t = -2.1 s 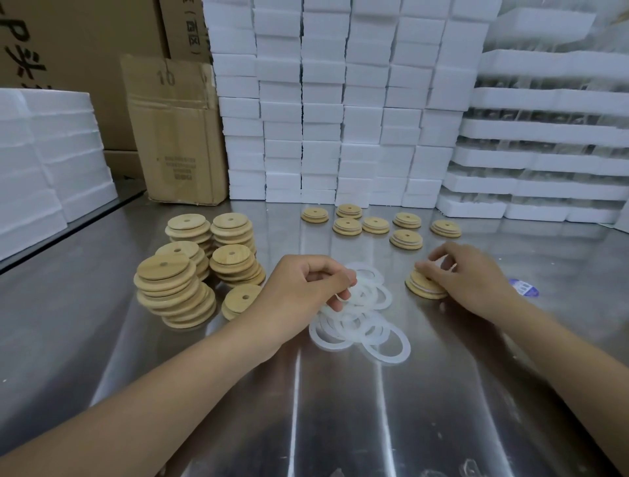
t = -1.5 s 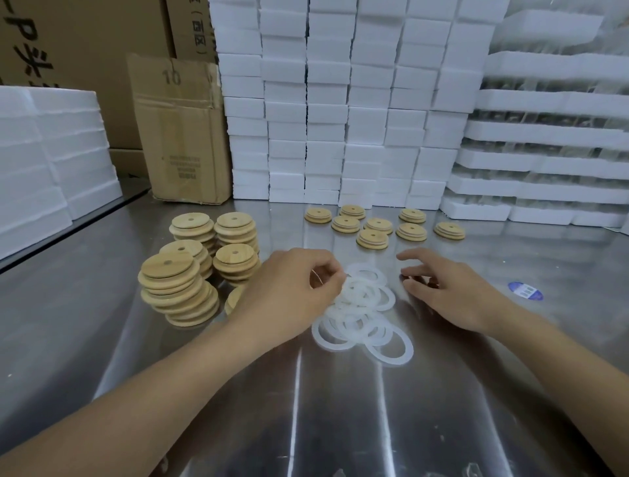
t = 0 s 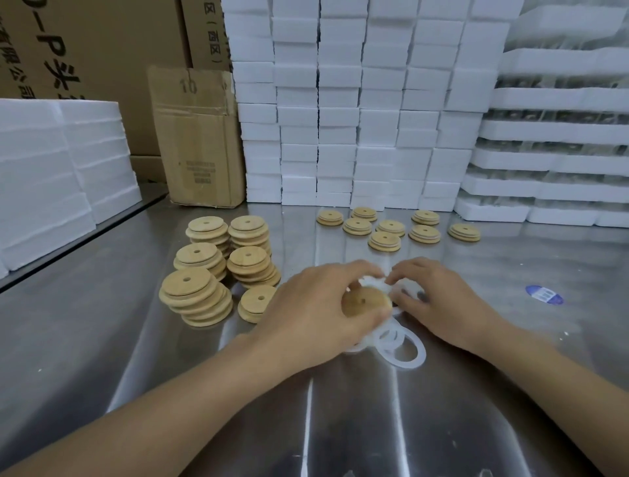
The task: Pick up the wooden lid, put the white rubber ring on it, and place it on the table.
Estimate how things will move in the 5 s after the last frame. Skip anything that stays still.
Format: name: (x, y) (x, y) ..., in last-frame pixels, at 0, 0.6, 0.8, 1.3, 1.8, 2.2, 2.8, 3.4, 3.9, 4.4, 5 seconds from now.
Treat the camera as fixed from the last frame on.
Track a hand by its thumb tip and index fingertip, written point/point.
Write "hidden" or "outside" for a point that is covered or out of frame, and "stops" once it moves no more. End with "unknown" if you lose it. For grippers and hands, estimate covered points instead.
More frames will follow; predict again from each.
round wooden lid: (366, 303) (362, 276) (376, 283) (368, 263) (363, 259) (362, 260) (372, 250) (380, 243) (383, 246) stops
white rubber ring: (389, 290) (369, 288) (379, 289) (372, 256) (367, 260) (362, 262) (371, 251) (378, 241) stops
left hand: (391, 307)/(385, 271) (346, 241)/(376, 268) (374, 254)/(389, 274) (354, 252)/(369, 254) (347, 247)/(364, 247) (348, 246)/(363, 245) (352, 240)/(362, 241) (368, 256)/(354, 268) (358, 253)/(356, 268) (350, 249)/(347, 254) (349, 247)/(351, 246)
right hand: (394, 293)/(385, 286) (377, 268)/(382, 281) (383, 265)/(386, 278) (394, 245)/(399, 272) (377, 274)/(403, 293) (359, 287)/(386, 314) (374, 259)/(374, 256) (384, 255)/(387, 243) (393, 250)/(386, 251) (389, 254)/(383, 253) (388, 258)/(385, 253)

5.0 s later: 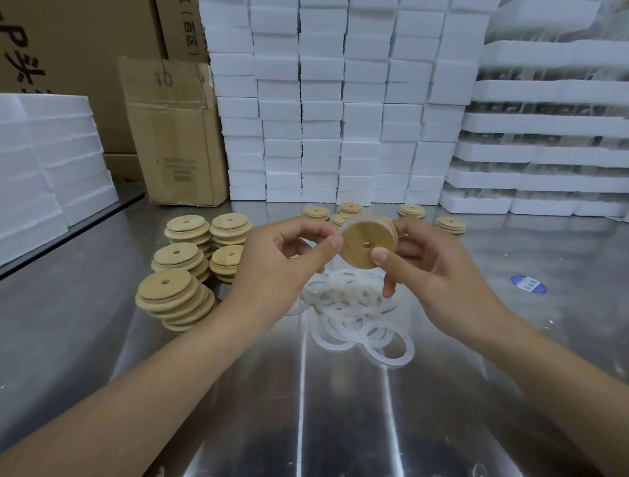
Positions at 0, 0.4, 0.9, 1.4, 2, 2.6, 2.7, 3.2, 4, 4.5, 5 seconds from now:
round wooden lid: (368, 243) (359, 261) (353, 270) (351, 270) (340, 272) (342, 286) (341, 288) (342, 284) (338, 284) (347, 283) (341, 289)
white rubber ring: (367, 240) (359, 258) (353, 268) (353, 268) (343, 272) (344, 286) (343, 288) (344, 285) (340, 284) (349, 289) (342, 295)
left hand: (335, 242)/(338, 242) (347, 251)/(351, 240) (361, 269)/(367, 250) (352, 265)/(356, 256) (356, 271)/(361, 267) (352, 275)/(358, 272) (350, 274)/(358, 272) (346, 261)/(349, 257) (350, 268)/(350, 262) (356, 267)/(354, 266) (350, 269)/(349, 262)
right hand: (375, 252)/(373, 247) (365, 270)/(364, 261) (359, 272)/(364, 272) (361, 279)/(354, 247) (360, 277)/(369, 269) (361, 288)/(375, 289) (365, 293)/(374, 294) (375, 283)/(380, 284) (359, 274)/(366, 288) (368, 270)/(376, 291) (364, 288)/(374, 309)

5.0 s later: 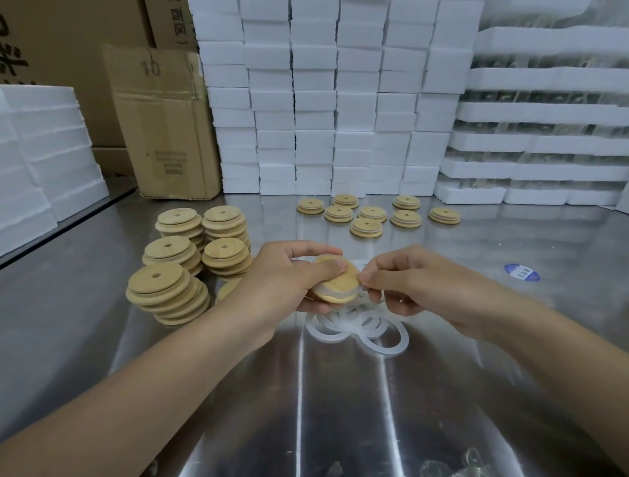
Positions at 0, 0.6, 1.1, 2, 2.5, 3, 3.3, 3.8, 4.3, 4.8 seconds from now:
round wooden lid: (334, 279) (320, 256) (346, 243) (348, 257) (344, 271) (343, 284) (355, 287) (345, 281) (341, 268) (338, 252)
white rubber ring: (335, 285) (322, 262) (346, 237) (348, 253) (344, 269) (345, 283) (357, 285) (348, 281) (342, 265) (340, 250)
left hand: (344, 259)/(343, 253) (326, 237)/(314, 237) (353, 252)/(341, 235) (345, 240)/(342, 243) (353, 255)/(352, 252) (368, 284)/(360, 277) (373, 285)/(367, 271) (356, 269)/(350, 264) (336, 250)/(345, 246) (325, 234)/(332, 230)
right hand: (357, 279)/(368, 299) (356, 259)/(356, 271) (366, 246)/(369, 223) (363, 248)/(362, 220) (357, 258)/(344, 239) (356, 292)/(364, 286) (375, 280)/(385, 273) (380, 271)/(385, 271) (357, 268)/(345, 238) (356, 267)/(367, 279)

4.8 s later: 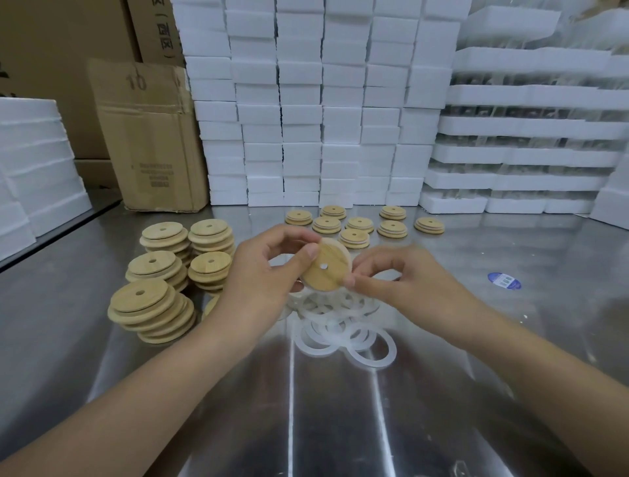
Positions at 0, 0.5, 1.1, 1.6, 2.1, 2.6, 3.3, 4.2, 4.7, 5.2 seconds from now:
round wooden lid: (325, 266) (331, 257) (354, 261) (404, 280) (386, 235) stops
white rubber ring: (327, 264) (331, 255) (355, 262) (404, 281) hidden hidden hidden hidden hidden hidden
round wooden lid: (139, 296) (139, 296) (139, 296) (139, 296) (139, 296) (139, 296) (139, 296) (141, 294) (280, 290) (296, 331)
left hand: (313, 248)/(319, 243) (322, 259)/(310, 249) (317, 266)/(318, 256) (312, 262)/(319, 259) (314, 263)/(322, 263) (289, 265)/(296, 253) (207, 279)/(223, 275) (186, 297)/(191, 237) (295, 285)/(307, 263) (319, 332)/(313, 302)
right hand: (343, 280)/(355, 292) (351, 268)/(358, 270) (365, 252)/(373, 248) (405, 260)/(416, 264) (380, 285)/(382, 242) (381, 283)/(377, 263) (383, 282)/(378, 263) (384, 281)/(378, 262) (382, 282)/(378, 262) (364, 334)/(378, 327)

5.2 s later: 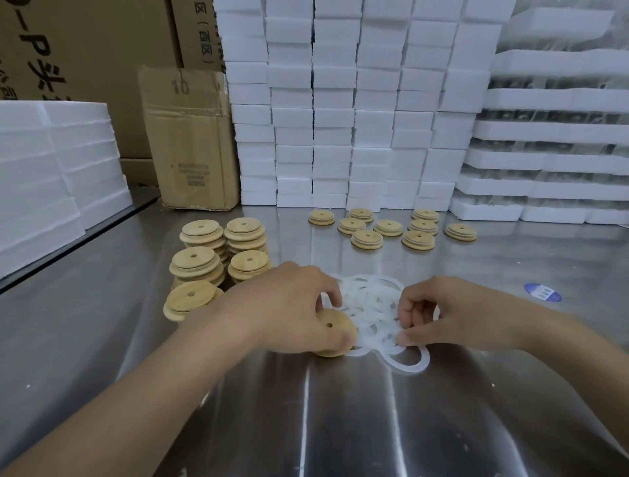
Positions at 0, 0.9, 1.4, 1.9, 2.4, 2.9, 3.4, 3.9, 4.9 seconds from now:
round wooden lid: (332, 330) (378, 294) (376, 302) stops
white rubber ring: (405, 352) (374, 310) (377, 301) (374, 305) stops
left hand: (352, 333)/(345, 303) (371, 267)/(377, 293) (374, 298)/(379, 291) (363, 293)/(356, 286) (354, 294)/(349, 294) (350, 299)/(346, 298) (361, 300)/(354, 300) (356, 303)/(350, 300) (355, 306)/(350, 304)
right hand: (396, 338)/(410, 332) (384, 284)/(395, 293) (387, 281)/(397, 288) (390, 290)/(397, 296) (391, 291)/(396, 297) (391, 296)/(394, 300) (390, 289)/(393, 295) stops

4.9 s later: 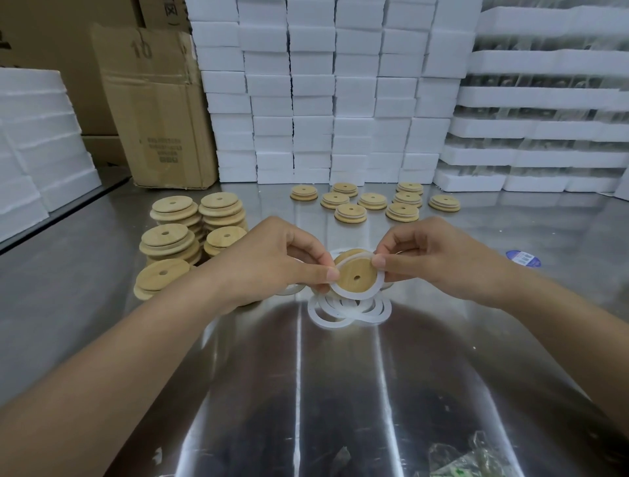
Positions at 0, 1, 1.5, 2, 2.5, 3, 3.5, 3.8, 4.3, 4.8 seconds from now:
round wooden lid: (356, 273) (356, 273) (356, 273) (349, 270) (352, 268) (355, 232) (365, 245) (378, 230) (376, 235) (375, 235)
white rubber ring: (356, 275) (354, 271) (351, 273) (351, 269) (352, 268) (357, 233) (365, 246) (374, 229) (374, 237) (372, 239)
left hand: (337, 278)/(332, 276) (335, 281)/(327, 282) (333, 285)/(325, 288) (329, 285)/(323, 289) (340, 277)/(327, 286) (336, 248)/(331, 253) (349, 249)/(342, 267) (346, 231)/(341, 260) (360, 255)/(355, 267) (353, 256)/(351, 264)
right hand: (376, 261)/(378, 268) (380, 282)/(384, 283) (376, 277)/(379, 282) (368, 282)/(357, 258) (362, 279)/(356, 263) (372, 241)/(361, 230) (353, 266)/(354, 245) (370, 229)/(361, 227) (368, 240)/(362, 231) (373, 234)/(358, 230)

